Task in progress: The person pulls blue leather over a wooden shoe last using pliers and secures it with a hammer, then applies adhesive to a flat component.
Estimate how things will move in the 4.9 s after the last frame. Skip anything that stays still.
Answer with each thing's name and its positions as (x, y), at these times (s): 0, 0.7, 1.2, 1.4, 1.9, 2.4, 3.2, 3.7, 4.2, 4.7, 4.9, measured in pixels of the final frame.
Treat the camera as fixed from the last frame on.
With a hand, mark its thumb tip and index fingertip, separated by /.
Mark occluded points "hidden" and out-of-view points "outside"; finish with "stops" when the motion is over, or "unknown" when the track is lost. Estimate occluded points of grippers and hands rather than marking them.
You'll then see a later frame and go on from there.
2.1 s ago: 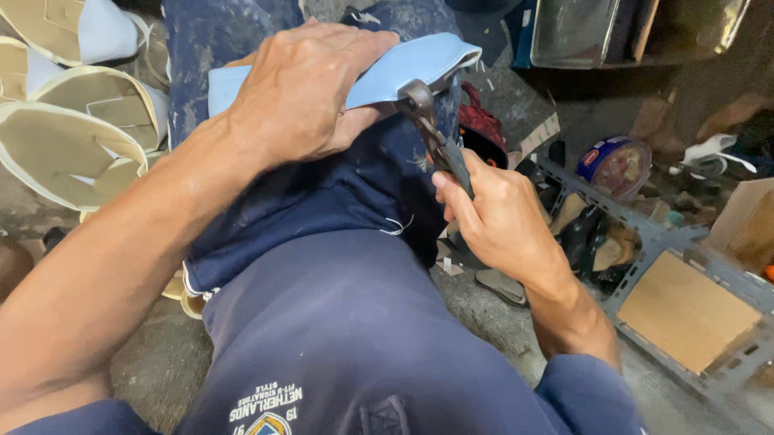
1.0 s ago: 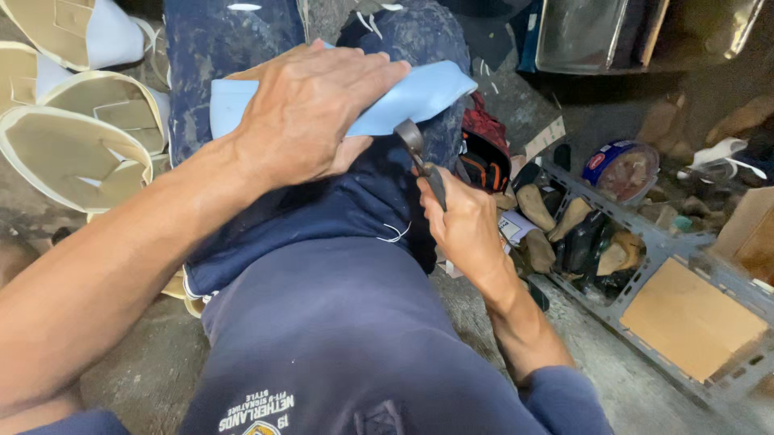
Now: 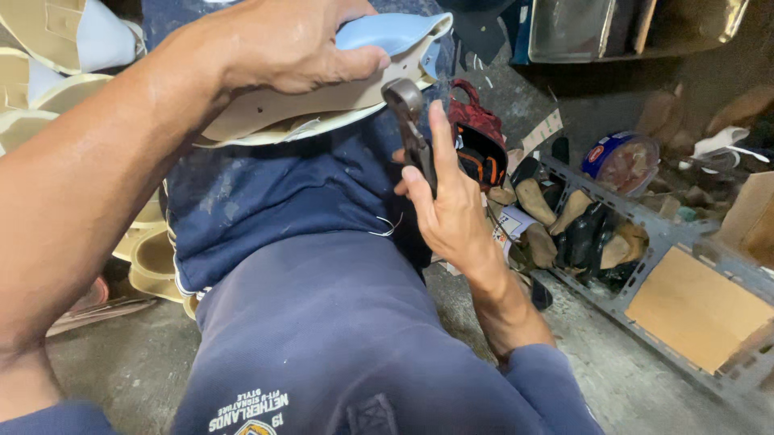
light blue leather shoe on wooden last: (329, 85) (323, 80) (370, 76) (292, 82) (265, 103) (294, 124) (280, 85) (284, 38) (282, 31) (293, 26) (299, 26)
metal pliers with dark handles: (414, 133) (411, 99) (467, 153) (423, 166) (321, 200) (330, 212) (330, 172) (332, 145) (326, 111) (331, 111) (334, 113)
left hand: (378, 63)/(361, 55) (362, 77)/(362, 56) (403, 103)/(408, 33) (237, 127)/(177, 37) (208, 133)/(206, 129) (250, 179)/(225, 135) (249, 136)/(220, 87) (244, 94)/(220, 39) (234, 78)/(215, 8) (240, 81)/(235, 20) (240, 79)/(234, 19)
right hand: (412, 169)/(438, 108) (404, 131)/(415, 88) (437, 175)/(445, 148) (406, 193)/(399, 178) (326, 230)/(320, 207) (332, 244)/(324, 214) (334, 208)/(327, 185) (343, 173)/(329, 163) (327, 138)/(319, 133) (333, 137)/(325, 127) (336, 146)/(328, 134)

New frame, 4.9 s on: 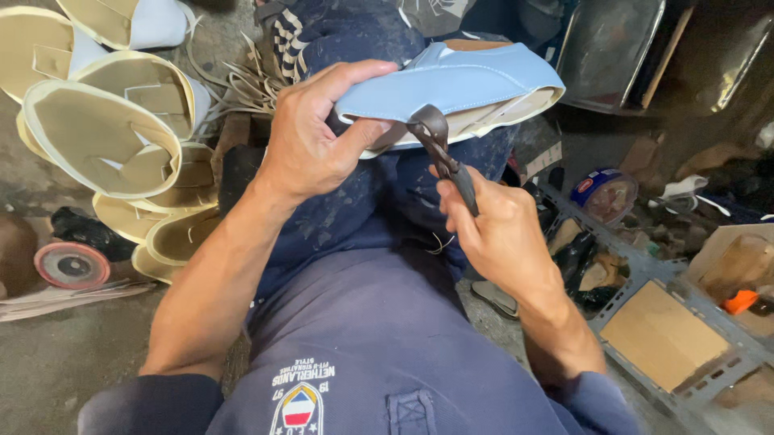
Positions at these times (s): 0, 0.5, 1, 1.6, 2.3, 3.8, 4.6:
light blue leather shoe on wooden last: (450, 89) (443, 82) (440, 93) (447, 105) (438, 101) (427, 97) (415, 105)
metal pliers with dark handles: (445, 157) (435, 152) (430, 159) (421, 183) (426, 189) (516, 226) (503, 160)
left hand: (380, 123)/(391, 74) (372, 114)/(383, 64) (374, 119)/(384, 70) (407, 158)/(383, 88) (392, 120)/(387, 78) (403, 146)/(404, 89) (386, 159)/(400, 105)
right hand: (445, 188)/(432, 173) (433, 169)/(426, 147) (426, 175)/(421, 153) (418, 194)/(411, 183) (422, 226)/(450, 169) (468, 224)/(479, 222) (491, 159)/(479, 156)

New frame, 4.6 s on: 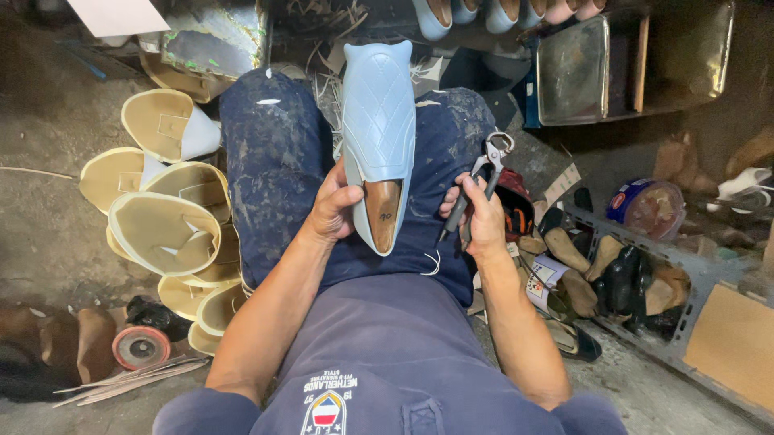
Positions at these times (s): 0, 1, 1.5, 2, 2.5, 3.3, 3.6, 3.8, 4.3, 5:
light blue leather shoe on wooden last: (379, 145) (363, 169) (360, 165) (363, 166) (367, 178) (369, 178) (379, 170) (374, 216) (379, 171) (376, 166)
left hand: (362, 192)/(369, 149) (323, 150)/(368, 118) (318, 144)/(368, 118) (325, 147)/(378, 118) (332, 158)/(385, 121) (333, 160)/(387, 121) (340, 181)/(379, 131) (288, 197)/(329, 107) (366, 216)/(387, 170) (368, 213)/(368, 158)

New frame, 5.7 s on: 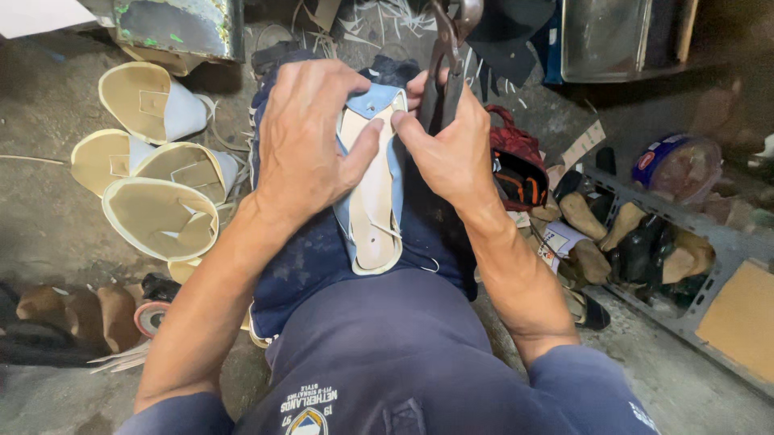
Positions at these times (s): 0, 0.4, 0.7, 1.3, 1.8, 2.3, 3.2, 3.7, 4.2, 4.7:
light blue leather shoe on wooden last: (369, 179) (371, 181) (359, 177) (348, 190) (375, 216) (361, 195) (346, 182) (345, 185) (321, 183) (331, 172)
metal pliers with dark handles: (445, 63) (443, 66) (457, 111) (397, 287) (443, 320) (411, 278) (385, 262) (378, 264) (341, 264) (350, 227)
left hand: (377, 122)/(362, 89) (385, 110)/(374, 101) (369, 161)/(349, 99) (355, 212)/(324, 161) (372, 268)/(361, 225) (354, 237)/(343, 200) (330, 224)/(321, 189) (307, 260)/(318, 205) (279, 231)/(269, 181) (278, 218)/(265, 161)
right hand: (403, 117)/(411, 94) (402, 118)/(408, 95) (425, 164)/(429, 125) (407, 333)/(359, 275) (452, 353)/(429, 353) (410, 309)/(387, 295) (384, 283)/(376, 281) (383, 281)/(375, 265) (362, 278)/(345, 252) (359, 251)/(354, 247)

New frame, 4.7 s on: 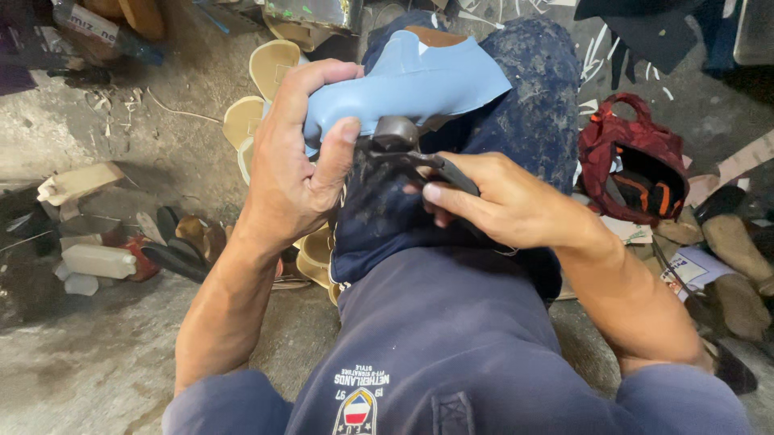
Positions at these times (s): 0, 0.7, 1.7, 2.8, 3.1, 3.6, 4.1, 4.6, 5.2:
light blue leather shoe on wooden last: (409, 85) (413, 88) (418, 114) (453, 123) (446, 129) (446, 127) (458, 125) (449, 122) (432, 85)
metal pliers with dark handles: (423, 160) (429, 164) (409, 193) (479, 208) stops
cobbler's hammer with wooden handle: hidden hidden hidden outside (456, 31) (482, 40) (535, 167) (498, 131) (659, 49)
left hand: (351, 119)/(351, 71) (356, 124)/(352, 76) (370, 159)/(357, 117) (415, 121)/(417, 97) (419, 128)/(416, 101) (419, 125)/(416, 97) (425, 141)/(418, 91) (426, 136)/(419, 87) (463, 125)/(424, 69)
right hand: (430, 191)/(426, 189) (444, 173)/(436, 161) (409, 210)/(421, 218) outside (445, 64)/(487, 88) (465, 73)/(499, 108) (449, 157)/(461, 153) (444, 136)/(452, 129) (611, 68)/(608, 50)

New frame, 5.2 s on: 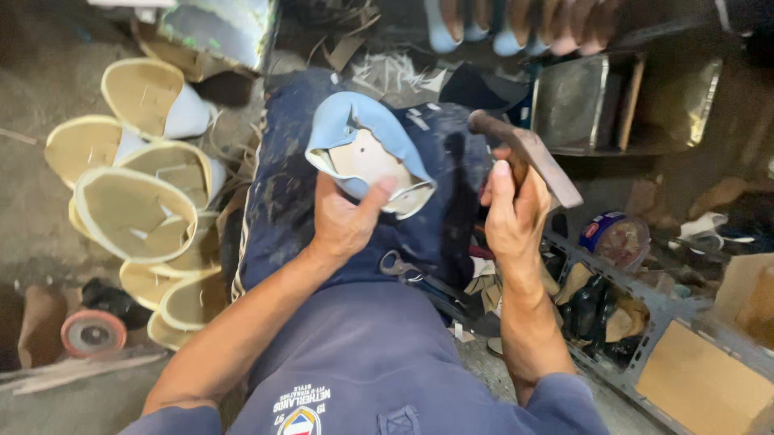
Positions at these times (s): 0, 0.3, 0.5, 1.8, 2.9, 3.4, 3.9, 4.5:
light blue leather shoe on wooden last: (366, 155) (354, 142) (323, 160) (358, 174) (354, 192) (356, 193) (363, 169) (376, 157)
metal pliers with dark handles: (421, 278) (421, 278) (421, 278) (463, 267) (459, 229) (455, 225) (459, 205) (445, 191)
cobbler's hammer with wooden handle: (525, 155) outside outside hidden hidden hidden hidden hidden
left hand: (394, 191)/(359, 140) (348, 187)/(318, 98) (298, 189)/(361, 113) (366, 217)/(367, 139) (395, 218)/(413, 162) (395, 217)/(415, 162) (408, 189)/(423, 141) (405, 174)/(424, 130)
right hand: (500, 163)/(492, 148) (547, 40)/(549, 19) outside (438, 280)/(429, 270) (460, 258)/(456, 227) (463, 256)/(461, 227) (459, 241)/(447, 238) (439, 218)/(442, 200)

